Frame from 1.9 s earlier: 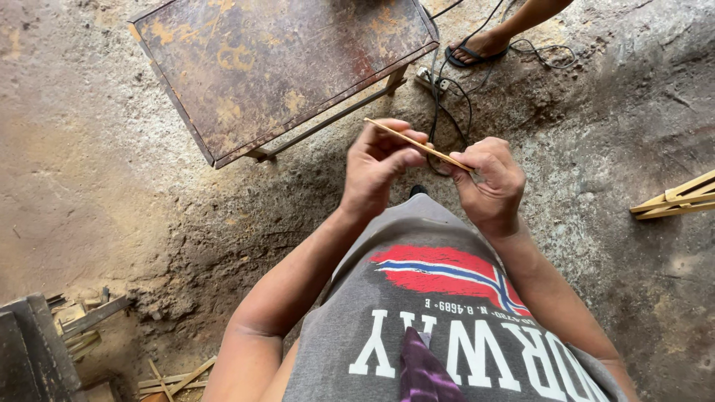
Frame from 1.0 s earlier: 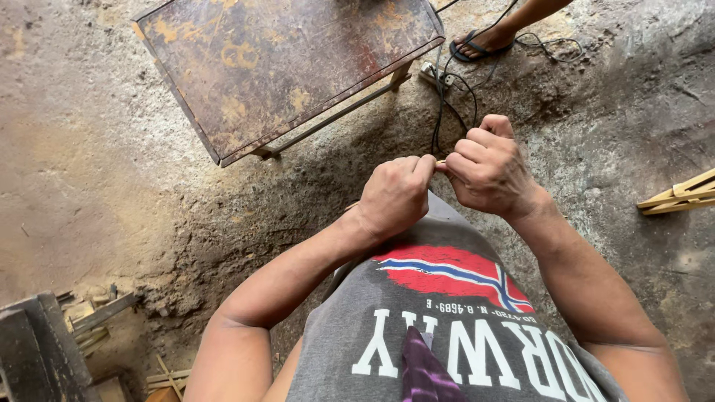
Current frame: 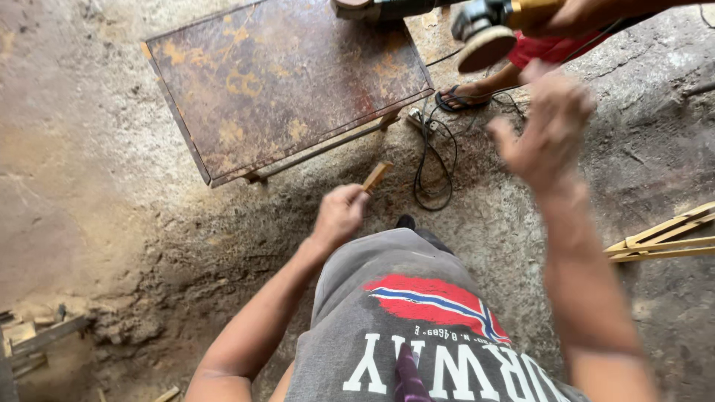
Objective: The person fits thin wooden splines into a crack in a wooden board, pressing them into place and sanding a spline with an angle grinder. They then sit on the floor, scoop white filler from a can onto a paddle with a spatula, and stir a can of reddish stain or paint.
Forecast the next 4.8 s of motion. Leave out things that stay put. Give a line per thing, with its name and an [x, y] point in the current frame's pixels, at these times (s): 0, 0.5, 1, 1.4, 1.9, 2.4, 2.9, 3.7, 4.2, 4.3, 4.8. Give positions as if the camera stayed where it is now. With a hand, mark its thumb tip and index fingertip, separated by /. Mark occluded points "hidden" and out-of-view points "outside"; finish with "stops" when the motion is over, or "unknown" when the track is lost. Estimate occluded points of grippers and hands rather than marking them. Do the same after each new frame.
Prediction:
thin wooden strip: [374, 179] [315, 120] [311, 119] [311, 119] [311, 119] [311, 119] [278, 108] [304, 123] stops
yellow angle grinder: [520, 16] [498, 60] [405, 87] [354, 132] [360, 121] [351, 123] [355, 119] [330, 122] stops
left hand: [364, 193]/[364, 193] [297, 116]/[304, 111] [434, 167]/[396, 142] [397, 187]/[381, 166] [400, 194]/[401, 168] [393, 183]/[375, 158] [268, 112]/[269, 112] [300, 134]/[300, 128] stops
right hand: [500, 113]/[530, 70] [511, 87]/[514, 63] [396, 114]/[407, 78] [365, 162]/[351, 156] [358, 141]/[358, 129] [345, 140]/[348, 127] [350, 136]/[353, 119] [327, 144]/[329, 123] [331, 138]/[335, 120] stops

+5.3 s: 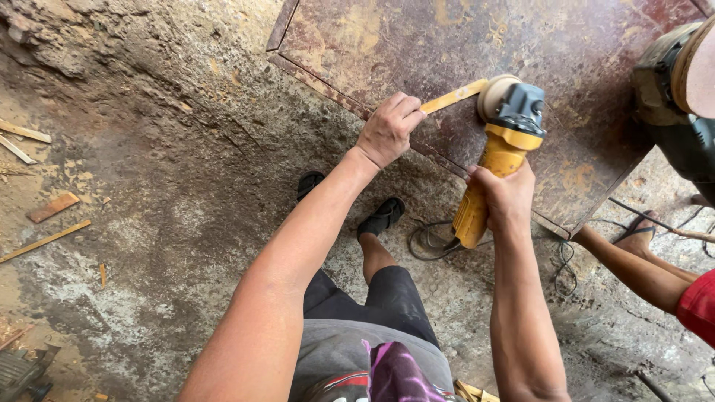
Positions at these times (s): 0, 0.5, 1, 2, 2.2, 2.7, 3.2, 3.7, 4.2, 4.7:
thin wooden strip: [449, 98] [461, 116] [462, 190] [474, 146] [446, 105] [452, 104] [452, 104] [452, 101] [522, 214] [480, 304]
yellow angle grinder: [499, 160] [546, 232] [499, 321] [512, 329] [536, 329] [561, 262] [515, 230] [450, 174] [569, 110] [581, 111]
left hand: [420, 110]/[428, 110] [449, 108]/[462, 101] [460, 181]/[471, 185] [463, 143]/[467, 142] [446, 119]/[442, 96] [413, 284]/[445, 275] [402, 276]/[425, 242] [405, 193]/[397, 161] [504, 117]/[475, 89] [528, 120]/[497, 68]
right hand: [464, 156]/[487, 137] [489, 230]/[505, 213] [442, 306]/[441, 284] [447, 303]/[438, 272] [462, 309]/[461, 281] [469, 221]/[481, 210] [449, 204]/[462, 187] [464, 103]/[483, 95] [539, 235]/[547, 242] [467, 330]/[473, 331]

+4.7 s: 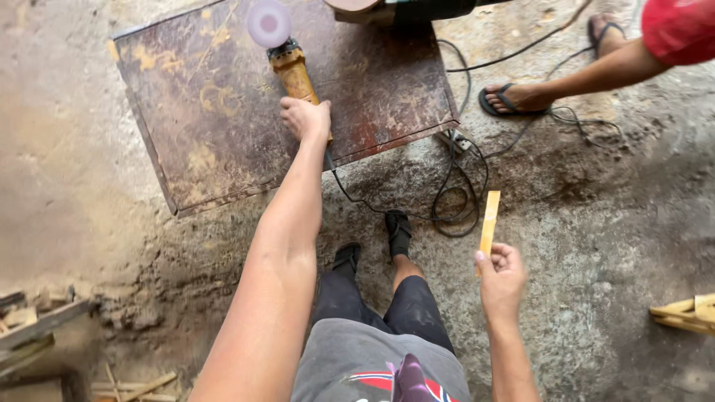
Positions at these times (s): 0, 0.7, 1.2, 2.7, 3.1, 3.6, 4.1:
thin wooden strip: [489, 223] [542, 338] outside outside outside outside outside
yellow angle grinder: [293, 74] [365, 166] hidden hidden hidden hidden hidden
left hand: [332, 93]/[281, 93] [564, 394]/[563, 398] outside outside outside outside outside
right hand: [478, 253]/[487, 249] outside/[525, 400] outside outside outside outside outside

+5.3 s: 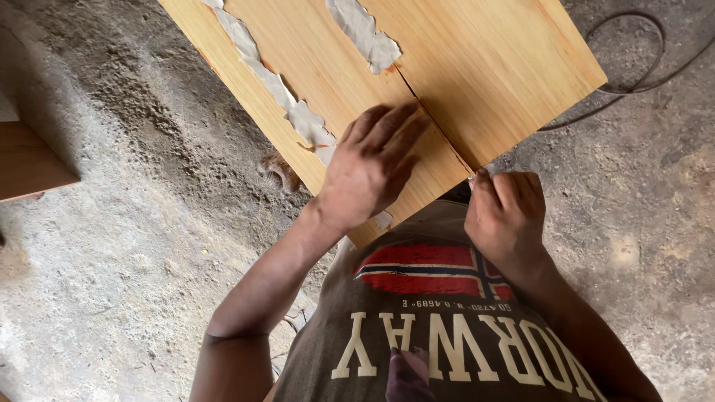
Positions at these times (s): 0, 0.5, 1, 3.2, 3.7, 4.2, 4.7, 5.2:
thin wooden strip: [450, 147] [458, 153] [457, 143] outside outside hidden hidden hidden
left hand: [416, 161]/[422, 122] [418, 153]/[435, 117] [417, 144]/[434, 105] outside outside outside outside outside
right hand: [475, 180]/[480, 174] [477, 185]/[482, 180] [472, 175]/[481, 179] [668, 13]/[662, 17] outside outside outside outside

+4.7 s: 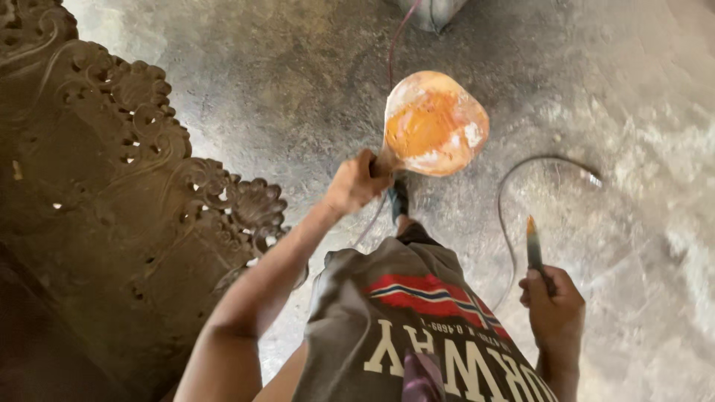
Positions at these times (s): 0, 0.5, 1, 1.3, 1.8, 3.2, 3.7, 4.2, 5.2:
wooden paddle with orange putty: [431, 125] [283, 44] outside outside outside outside outside outside outside
black-handled knife: [534, 255] outside outside outside outside outside outside outside outside
left hand: [387, 179]/[372, 168] [282, 105]/[262, 102] outside outside outside outside outside outside outside
right hand: [533, 270]/[530, 270] outside outside outside outside outside unknown

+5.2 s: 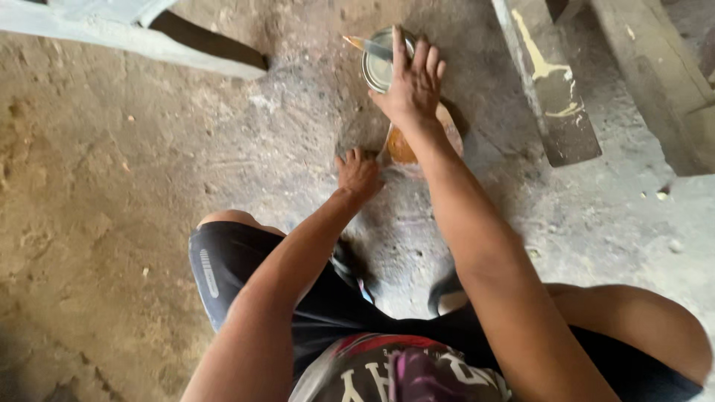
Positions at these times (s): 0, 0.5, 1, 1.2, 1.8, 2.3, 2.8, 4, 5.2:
black-handled knife: [380, 50] [462, 85] [451, 87] [446, 87] [421, 86] [447, 80] [412, 82] [411, 102] [411, 113]
yellow metal can: [391, 63] [396, 64] [376, 77] [378, 78] [369, 81] [361, 83] [355, 80] [373, 92] [378, 95]
round metal can lid: [388, 59] [393, 58] [373, 69] [373, 69] [363, 69] [322, 40] [298, 93] stops
left hand: [401, 168]/[379, 129] [407, 106]/[427, 1] [379, 97]/[389, 31] [378, 100]/[391, 37] [380, 96]/[381, 34] [364, 53]/outside [372, 116]/[349, 16] [409, 123]/[428, 50] [390, 121]/[435, 69]
right hand: [335, 76]/outside [448, 32]/[439, 38] [427, 56]/[428, 49] [424, 52]/[423, 52] [409, 47]/[403, 58] [415, 58]/[418, 57] [413, 74]/[408, 60] [411, 107]/[400, 96] [413, 117]/[391, 103]

